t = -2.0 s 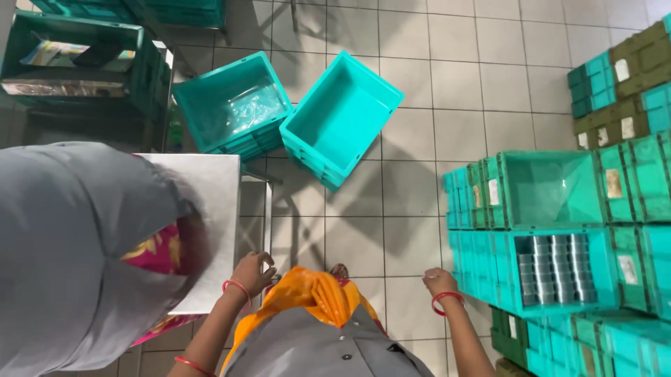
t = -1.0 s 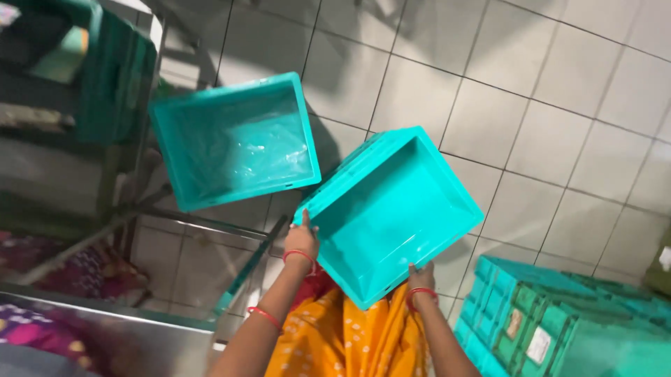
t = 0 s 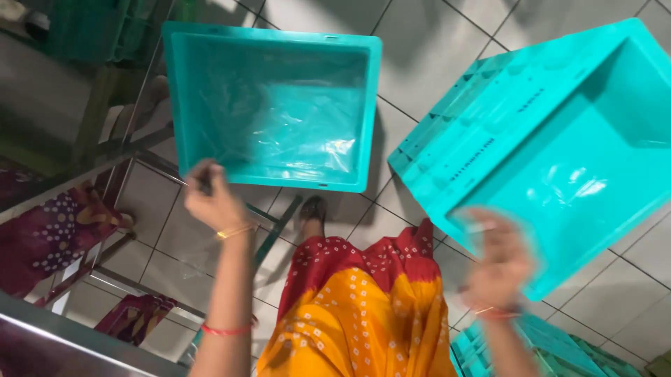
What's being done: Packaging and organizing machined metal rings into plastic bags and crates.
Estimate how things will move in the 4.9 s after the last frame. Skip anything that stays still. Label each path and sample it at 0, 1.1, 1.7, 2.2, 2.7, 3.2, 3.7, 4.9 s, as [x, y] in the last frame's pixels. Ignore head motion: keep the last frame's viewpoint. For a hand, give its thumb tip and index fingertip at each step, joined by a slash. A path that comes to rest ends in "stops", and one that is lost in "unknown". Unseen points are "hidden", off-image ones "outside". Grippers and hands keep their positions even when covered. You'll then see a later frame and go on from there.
teal crate with plastic liner: [273, 108] [280, 132] [255, 123] [270, 103] [500, 256] [652, 284] outside outside
left hand: [218, 167]/[214, 163] [211, 125]/[223, 134] [192, 136]/[212, 141] [217, 109]/[253, 114] [336, 217]/[376, 215] [457, 315]/[448, 286] [440, 306]/[442, 288] [80, 246]/[110, 233]
right hand: [488, 222]/[481, 214] [373, 142]/[369, 144] [431, 153]/[422, 149] [571, 214]/[552, 194] outside outside/[630, 358] outside [649, 187]/outside

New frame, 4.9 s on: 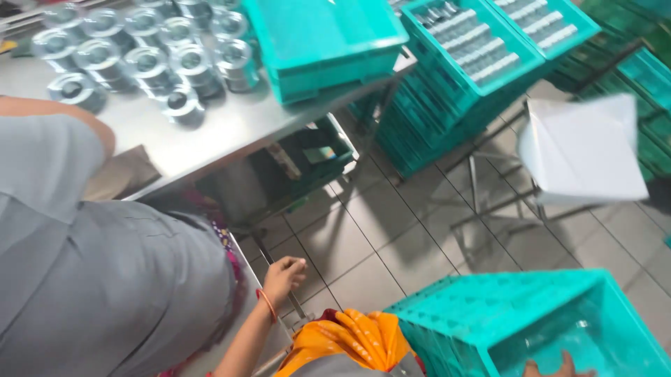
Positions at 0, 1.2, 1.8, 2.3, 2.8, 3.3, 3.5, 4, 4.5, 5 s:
stack of threaded metal rings: hidden [222, 47] [223, 52] [248, 68] outside [310, 58] [304, 54] stops
stack of threaded metal rings: hidden [180, 50] [183, 63] [197, 65] [206, 77] [222, 29] outside outside [283, 23] [283, 23]
stack of threaded metal rings: hidden [176, 39] [176, 39] [176, 39] [176, 39] [176, 39] [176, 39] [176, 39] [171, 36] [184, 57]
left hand: [302, 261]/[305, 264] [225, 105]/[216, 101] [210, 85]/[201, 50] [221, 91]/[217, 52] [223, 94]/[206, 67] [236, 47]/[209, 30] outside outside [190, 54]/[181, 15] [207, 73]/[184, 32]
right hand: [529, 357]/[565, 354] [366, 44]/[344, 24] [241, 79]/[202, 42] [261, 96]/[231, 53] outside [327, 54]/[318, 64] [314, 14]/[310, 24] outside [286, 22]/outside [233, 64]/[200, 37]

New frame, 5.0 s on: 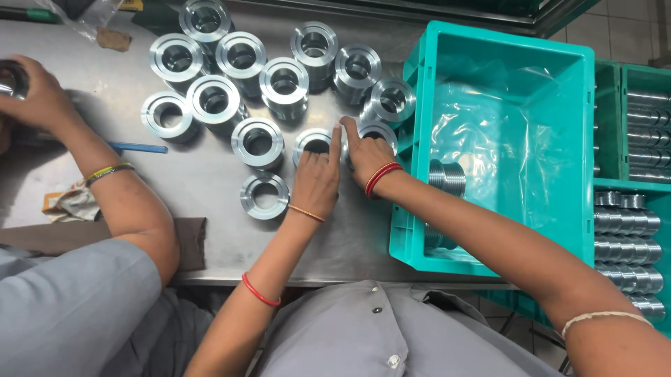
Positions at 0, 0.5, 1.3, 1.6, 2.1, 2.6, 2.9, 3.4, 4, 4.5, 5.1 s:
stack of threaded metal rings: [315, 150] [315, 151] [359, 144] [452, 100] [496, 84] [456, 107] stops
stack of threaded metal rings: [375, 141] [406, 154] [446, 145] stops
stack of threaded metal rings: [284, 86] [284, 86] [284, 86] [284, 86] [284, 86] [284, 86] [284, 86] [291, 90] [366, 160] [489, 226] [482, 231]
stack of threaded metal rings: [258, 143] [258, 143] [258, 143] [258, 143] [258, 143] [258, 143] [258, 146] [261, 147] [284, 146] [320, 144] [323, 148]
left hand: [327, 172]/[333, 125] [330, 177]/[334, 124] [375, 160]/[345, 124] [462, 128]/[433, 79] [463, 118]/[430, 34] [281, 192]/[260, 169] [289, 177]/[274, 140] [278, 173]/[271, 127] [297, 171]/[306, 130] [332, 175]/[329, 121] [334, 157]/[305, 122]
right hand: [361, 169]/[347, 121] [402, 173]/[409, 108] [446, 129]/[443, 129] [512, 83]/[494, 72] [498, 81]/[508, 50] [455, 95]/[463, 87] [420, 82]/[433, 48] [291, 119]/[261, 83] [364, 190]/[369, 110] [493, 223]/[500, 196] [488, 228]/[484, 212]

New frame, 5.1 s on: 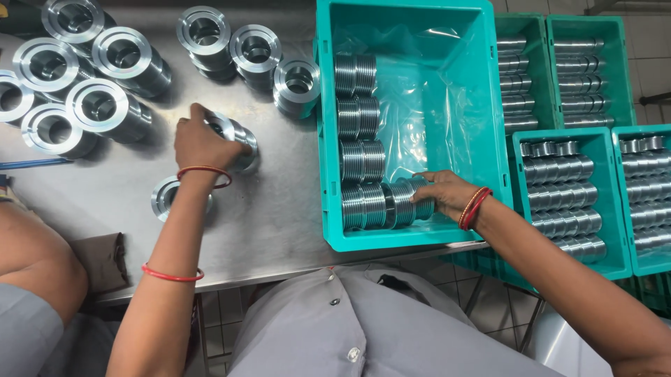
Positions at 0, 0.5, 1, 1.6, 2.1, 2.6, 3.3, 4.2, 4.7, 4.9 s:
stack of threaded metal rings: [409, 201] [400, 204] [396, 213] stops
stack of threaded metal rings: [231, 141] [332, 104] [434, 123] [410, 160] [402, 162] [391, 164] stops
stack of threaded metal rings: [106, 109] [106, 109] [106, 109] [94, 111] [116, 113] [135, 139] [127, 125] [405, 55] [392, 72] [389, 72]
stack of threaded metal rings: [130, 60] [130, 60] [130, 60] [130, 60] [130, 60] [148, 79] [224, 159] [390, 124] stops
left hand: [245, 149]/[206, 117] [343, 127]/[313, 74] [442, 163]/[421, 83] [127, 137]/[98, 114] [149, 135]/[111, 73] [165, 159]/[148, 116] [145, 133]/[117, 90] [417, 55]/[397, 19] [398, 33]/[381, 40] [398, 38]/[373, 44]
right hand: [413, 196]/[414, 182] [417, 216]/[418, 175] [440, 127]/[448, 92] [412, 156]/[431, 142] [170, 123]/[103, 53] [161, 106]/[105, 81] [227, 192]/[202, 108] [426, 90]/[417, 87] [394, 54]/[396, 63] [387, 65]/[384, 70]

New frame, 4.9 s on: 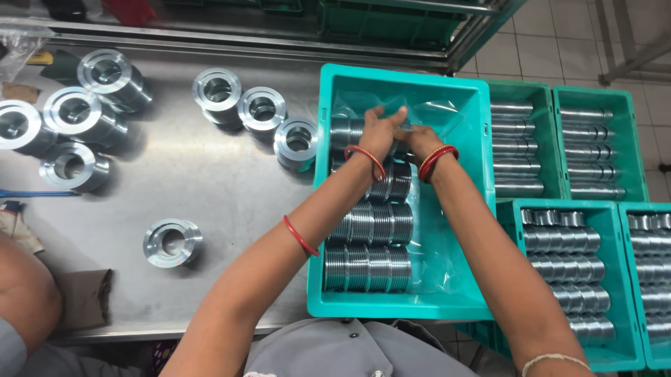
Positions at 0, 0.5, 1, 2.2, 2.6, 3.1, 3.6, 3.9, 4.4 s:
stack of threaded metal rings: [393, 139] [382, 158] stops
stack of threaded metal rings: [113, 80] [113, 80] [111, 91] [440, 269] [429, 290] stops
stack of threaded metal rings: [82, 115] [82, 115] [81, 133] [165, 185] [365, 240] [439, 236] [439, 243] [430, 241] [427, 243]
stack of threaded metal rings: [262, 112] [262, 112] [262, 112] [262, 112] [262, 112] [262, 112] [262, 112] [262, 112] [250, 128]
left hand: [404, 109]/[382, 109] [311, 139]/[310, 127] [134, 154]/[99, 120] [183, 190]/[175, 159] [382, 251]/[379, 198] [445, 193]/[448, 199] [462, 254]/[432, 224] [349, 208]/[360, 191] [264, 145]/[281, 114]
right hand: [393, 129]/[391, 133] [396, 146]/[418, 119] [129, 120]/[48, 78] [425, 290]/[456, 228] [429, 281]/[441, 267] [461, 219]/[443, 216] [435, 234]/[436, 207] [423, 235]/[435, 206] [354, 236]/[368, 192]

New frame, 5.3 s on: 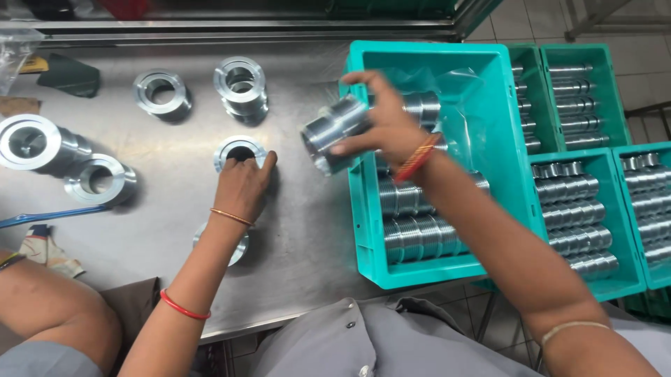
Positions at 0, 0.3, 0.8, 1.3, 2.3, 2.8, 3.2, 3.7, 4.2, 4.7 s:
stack of threaded metal rings: [335, 133] [488, 118] [452, 147] [460, 143] stops
stack of threaded metal rings: [240, 158] [259, 156] [430, 92] [453, 106] [451, 106] [459, 107] stops
stack of threaded metal rings: [241, 87] [241, 87] [241, 87] [241, 87] [241, 77] [250, 80] [412, 79] [502, 159] [513, 167] [514, 171]
left hand: [254, 182]/[271, 152] [271, 172]/[273, 143] [441, 104]/[435, 65] [465, 76]/[448, 75] [271, 98]/[257, 55] [257, 70]/[229, 26] [420, 93]/[400, 36] [505, 181]/[493, 143] [515, 185]/[503, 141] [523, 185]/[504, 148]
right hand: [336, 154]/[343, 81] [475, 131]/[504, 71] [452, 135]/[450, 136] [483, 68]/[452, 79] [442, 109]/[459, 78] [440, 147]/[452, 115] [422, 159]/[446, 112] [501, 222]/[529, 210] [500, 227]/[518, 204] [500, 232]/[508, 207]

